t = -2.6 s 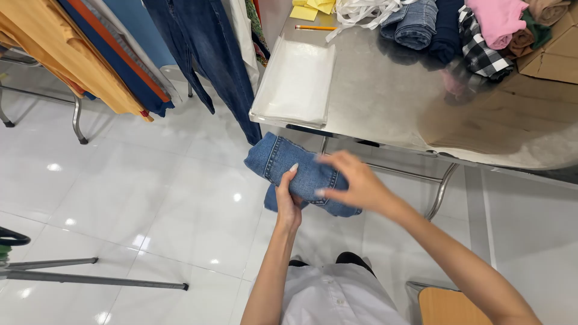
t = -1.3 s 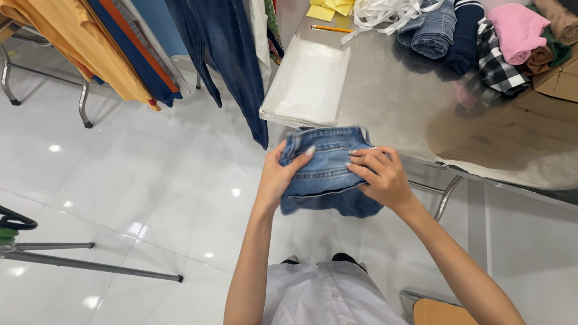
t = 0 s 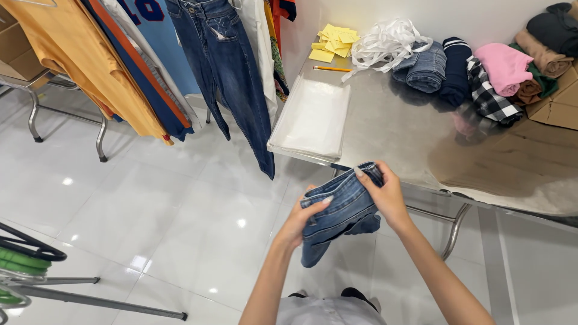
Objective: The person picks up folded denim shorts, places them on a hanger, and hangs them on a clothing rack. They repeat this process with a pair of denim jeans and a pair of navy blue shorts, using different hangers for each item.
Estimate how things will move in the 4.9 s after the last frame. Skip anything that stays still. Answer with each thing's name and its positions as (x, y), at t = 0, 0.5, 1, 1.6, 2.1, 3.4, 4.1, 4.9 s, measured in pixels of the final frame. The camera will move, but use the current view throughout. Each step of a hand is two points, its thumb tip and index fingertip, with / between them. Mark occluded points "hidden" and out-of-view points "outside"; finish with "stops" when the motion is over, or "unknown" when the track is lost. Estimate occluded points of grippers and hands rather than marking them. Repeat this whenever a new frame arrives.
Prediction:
blue denim shorts: (339, 209) (311, 230) (326, 245) (306, 292) outside outside outside outside
left hand: (333, 200)/(324, 196) (327, 192)/(310, 195) (311, 220)/(298, 225) (201, 309)/(200, 312) outside (25, 308)/(24, 304) (36, 314)/(37, 314) (31, 299)/outside
right hand: (357, 170)/(361, 165) (323, 227)/(325, 210) (351, 222)/(357, 223) (367, 191)/(372, 194) (233, 231)/(234, 244) (99, 268)/(96, 255) (99, 276)/(97, 257) (50, 307)/(49, 311)

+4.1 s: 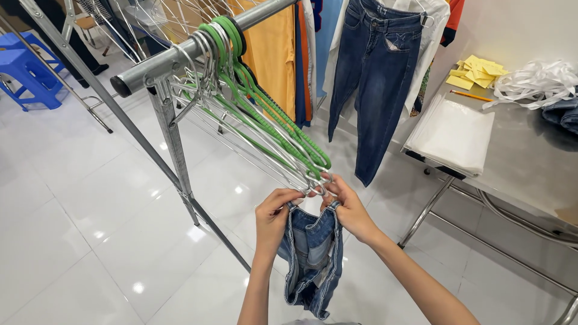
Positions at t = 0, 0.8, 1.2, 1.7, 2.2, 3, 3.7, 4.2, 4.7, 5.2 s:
blue denim shorts: (312, 255) (299, 254) (297, 245) (311, 242) (318, 236) (322, 233) (332, 239) (331, 230) (350, 240) (428, 247)
silver wire hanger: (242, 144) (231, 144) (235, 140) (241, 137) (242, 129) (245, 126) (247, 126) (246, 123) (276, 135) (406, 164)
left hand: (294, 198)/(302, 196) (285, 189)/(260, 174) (279, 179)/(261, 161) (284, 175)/(261, 157) (289, 167)/(264, 151) (288, 170)/(263, 152) (295, 165)/(268, 148) (294, 161)/(270, 143) (300, 182)/(275, 167) (346, 192)/(313, 184)
right hand: (324, 190)/(319, 178) (308, 195)/(298, 200) (317, 182)/(305, 203) (331, 175)/(326, 198) (334, 164)/(331, 186) (341, 165)/(337, 189) (347, 157)/(343, 181) (349, 155)/(347, 179) (389, 175)/(383, 196) (522, 201)/(503, 218)

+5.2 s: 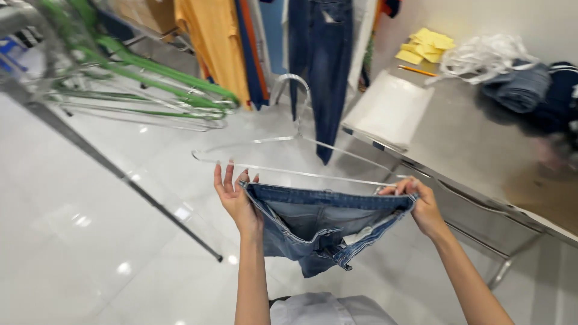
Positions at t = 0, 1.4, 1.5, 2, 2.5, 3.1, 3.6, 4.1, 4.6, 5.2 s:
blue denim shorts: (321, 224) (428, 269) (423, 268) (419, 245) (417, 245) (414, 262) (408, 246) (406, 247) (400, 256) (398, 256)
silver wire hanger: (298, 144) (469, 215) (460, 217) (453, 207) (445, 200) (464, 213) (444, 202) (455, 205) (442, 211) (421, 214)
left hand: (245, 174)/(217, 166) (384, 176)/(368, 153) (378, 175)/(363, 153) (367, 161)/(357, 144) (354, 161)/(351, 155) (353, 179)/(352, 176) (347, 170)/(342, 169) (344, 174)/(339, 182) (371, 205)/(365, 202) (340, 192)/(348, 190)
right hand: (411, 178)/(396, 194) (533, 323)/(519, 316) (531, 317)/(517, 309) (530, 297)/(531, 304) (552, 294)/(537, 311) (570, 300)/(558, 311) (551, 283)/(537, 296) (557, 281)/(539, 292) (532, 262)/(533, 280) (503, 268)/(497, 272)

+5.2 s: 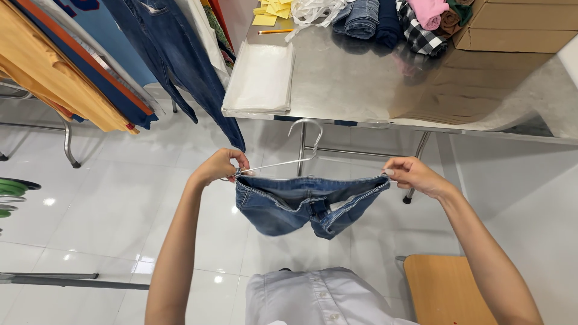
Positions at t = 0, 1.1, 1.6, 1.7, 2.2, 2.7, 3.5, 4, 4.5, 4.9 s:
blue denim shorts: (309, 205) (277, 176) (192, 120) (180, 110) (152, 57) (153, 37) (165, 35) (201, 47) stops
silver wire hanger: (312, 160) (244, 101) (142, 33) (132, 19) outside outside outside outside outside hidden
left hand: (240, 175)/(247, 169) (191, 127)/(189, 136) (108, 53)/(113, 53) (102, 43)/(110, 44) (60, 3)/(72, 7) outside outside outside (151, 19)/(158, 22) (267, 22)/(271, 24)
right hand: (384, 173)/(382, 178) (312, 108)/(325, 116) (209, 65)/(214, 71) (195, 57)/(200, 65) (160, 2)/(165, 11) outside outside outside (259, 15)/(262, 15) (369, 29)/(374, 28)

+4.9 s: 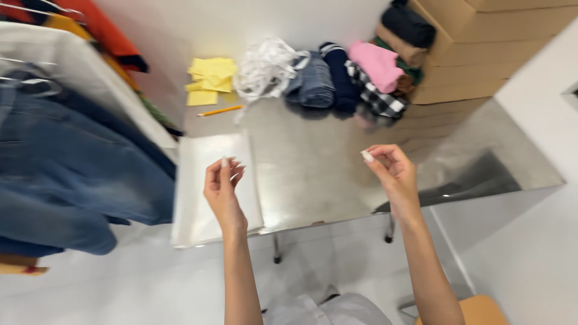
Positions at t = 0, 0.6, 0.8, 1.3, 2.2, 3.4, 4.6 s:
blue denim jeans: (310, 81) (310, 81) (310, 81) (310, 81) (312, 78) (348, 146) (363, 158)
left hand: (223, 161)/(228, 160) (323, 132)/(325, 134) (325, 112)/(327, 114) (315, 94)/(318, 97) (291, 113)/(297, 115) (334, 171)/(312, 175) (335, 192)/(313, 201)
right hand: (366, 157)/(370, 154) (413, 141)/(415, 139) (388, 128)/(389, 128) (343, 113)/(343, 113) (318, 97)/(319, 111) (369, 162)/(366, 166) (403, 171)/(396, 185)

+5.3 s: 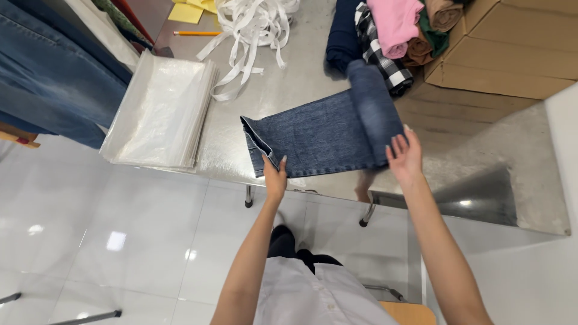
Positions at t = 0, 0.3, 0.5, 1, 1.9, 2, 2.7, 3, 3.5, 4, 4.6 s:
blue denim jeans: (334, 129) (327, 127) (326, 120) (314, 125) (343, 120) (354, 125) (397, 133) (429, 136) (430, 145) (417, 146) (403, 159)
left hand: (284, 158)/(263, 155) (275, 147)/(261, 140) (271, 135)/(261, 129) (286, 118)/(250, 105) (317, 135)/(309, 121) (318, 136)/(310, 122) (380, 151)/(362, 134) (382, 150)/(366, 134) (383, 153)/(364, 137) (380, 159)/(362, 143) (395, 178)/(373, 156)
right hand: (405, 128)/(409, 131) (356, 158)/(382, 127) (352, 161)/(384, 131) (408, 175)/(400, 180) (383, 161)/(403, 139) (418, 184)/(426, 162) (462, 187)/(461, 171) (544, 213)/(550, 196) (503, 191)/(532, 182) (517, 179)/(534, 190) (466, 176)/(467, 171)

